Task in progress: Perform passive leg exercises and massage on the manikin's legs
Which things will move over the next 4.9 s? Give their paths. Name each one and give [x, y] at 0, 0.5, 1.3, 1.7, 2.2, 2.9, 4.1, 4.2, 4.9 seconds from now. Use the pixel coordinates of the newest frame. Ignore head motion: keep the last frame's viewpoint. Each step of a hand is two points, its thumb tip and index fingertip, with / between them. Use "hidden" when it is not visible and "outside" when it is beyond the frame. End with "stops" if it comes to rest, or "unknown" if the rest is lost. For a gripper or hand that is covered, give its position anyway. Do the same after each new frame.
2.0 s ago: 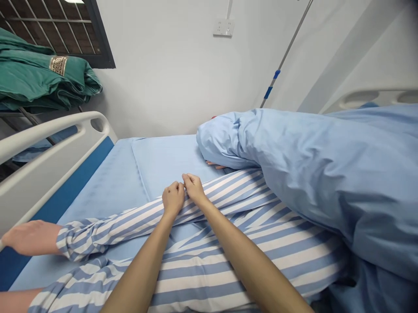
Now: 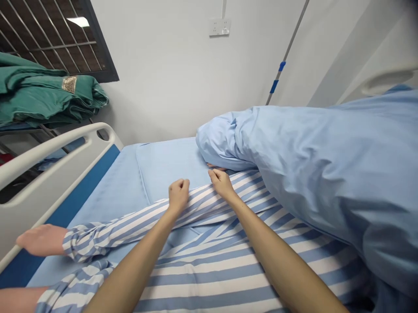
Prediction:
left hand: [186, 180]/[183, 191] [118, 208]/[114, 220] [109, 206]/[121, 213] [114, 204]/[122, 211] [118, 206]/[125, 214] [120, 196]/[120, 208] [135, 200]/[135, 211] [134, 196]/[136, 207] [143, 191]/[153, 196]
right hand: [209, 170]/[215, 180] [206, 173]/[212, 182] [110, 206]/[115, 214] [114, 201]/[120, 210] [111, 197]/[119, 208] [127, 198]/[132, 208] [139, 194]/[145, 204] [140, 193]/[145, 204] [144, 188]/[149, 197]

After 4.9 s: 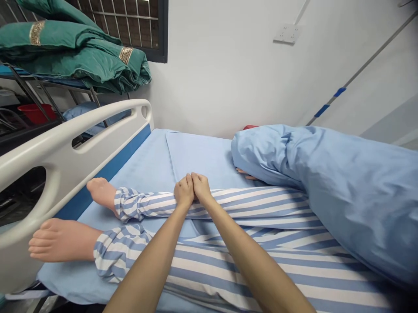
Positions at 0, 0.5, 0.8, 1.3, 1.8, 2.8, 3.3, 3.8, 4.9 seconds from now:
left hand: [189, 174]/[193, 182] [192, 176]/[195, 186] [201, 170]/[203, 183] [206, 177]/[207, 184] [206, 177]/[208, 185] [220, 177]/[222, 186] [224, 178]/[224, 189] [234, 172]/[236, 182] [187, 167]/[186, 179]
right hand: [193, 171]/[196, 181] [205, 175]/[206, 187] [209, 173]/[208, 183] [209, 174]/[209, 182] [214, 175]/[217, 186] [225, 171]/[228, 181] [234, 175]/[236, 186] [245, 170]/[245, 180] [248, 174]/[251, 186]

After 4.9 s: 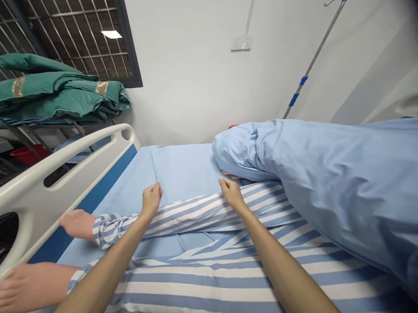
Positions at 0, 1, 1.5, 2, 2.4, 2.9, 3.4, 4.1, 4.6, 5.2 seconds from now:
left hand: [160, 185]/[161, 197] [138, 204]/[142, 214] [138, 194]/[139, 206] [143, 199]/[150, 207] [144, 200]/[149, 209] [146, 193]/[147, 204] [150, 197]/[153, 207] [155, 198]/[153, 208] [163, 192]/[165, 201] [164, 194]/[167, 203]
right hand: [220, 179]/[226, 190] [137, 200]/[141, 209] [144, 197]/[145, 206] [144, 196]/[146, 205] [144, 196]/[148, 206] [150, 194]/[153, 205] [151, 194]/[154, 203] [162, 191]/[164, 202] [165, 189]/[168, 198] [171, 187]/[174, 198]

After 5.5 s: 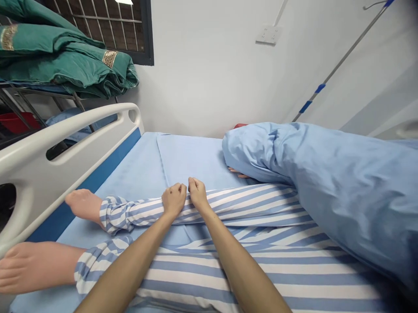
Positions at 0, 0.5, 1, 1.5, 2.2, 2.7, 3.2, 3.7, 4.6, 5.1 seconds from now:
left hand: [181, 184]/[182, 194] [192, 179]/[193, 189] [192, 181]/[194, 189] [202, 178]/[201, 186] [206, 181]/[208, 190] [211, 183]/[209, 191] [226, 178]/[227, 188] [222, 179]/[222, 190] [137, 240]/[130, 259] [119, 250]/[128, 249]
right hand: [190, 177]/[191, 188] [195, 177]/[196, 186] [201, 175]/[203, 187] [211, 174]/[211, 185] [214, 170]/[216, 182] [227, 173]/[228, 184] [233, 171]/[234, 181] [232, 174]/[234, 184] [223, 181]/[223, 189] [112, 250]/[115, 267]

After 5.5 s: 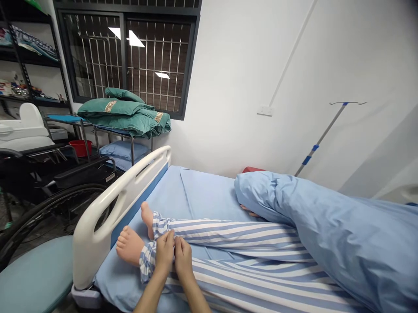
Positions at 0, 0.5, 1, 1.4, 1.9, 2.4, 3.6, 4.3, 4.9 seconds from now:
left hand: [173, 231]/[174, 243] [175, 238]/[177, 248] [184, 233]/[185, 244] [185, 238]/[187, 250] [201, 236]/[201, 249] [205, 245]/[204, 258] [243, 254]/[242, 268] [218, 245]/[212, 257] [182, 242]/[180, 256]
right hand: [177, 237]/[173, 248] [178, 236]/[176, 249] [187, 237]/[181, 248] [193, 237]/[191, 251] [206, 241]/[201, 252] [222, 247]/[222, 262] [122, 234]/[127, 250] [264, 264]/[265, 279] [230, 250]/[233, 265]

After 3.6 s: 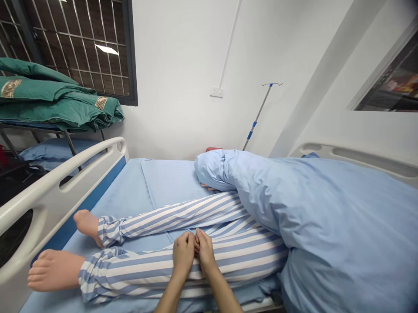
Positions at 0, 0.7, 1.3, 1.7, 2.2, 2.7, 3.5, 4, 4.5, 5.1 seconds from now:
left hand: [193, 231]/[192, 244] [169, 232]/[163, 246] [133, 242]/[131, 257] [126, 241]/[133, 243] [133, 237]/[140, 243] [137, 239]/[143, 239] [152, 236]/[154, 246] [160, 233]/[164, 242] [166, 233]/[166, 247] [182, 235]/[184, 247]
right hand: [26, 269]/[40, 285] [209, 234]/[211, 246] [178, 233]/[183, 245] [128, 244]/[125, 256] [135, 237]/[131, 248] [140, 241]/[139, 253] [155, 234]/[155, 247] [162, 231]/[161, 242] [180, 232]/[181, 245] [136, 237]/[138, 232]

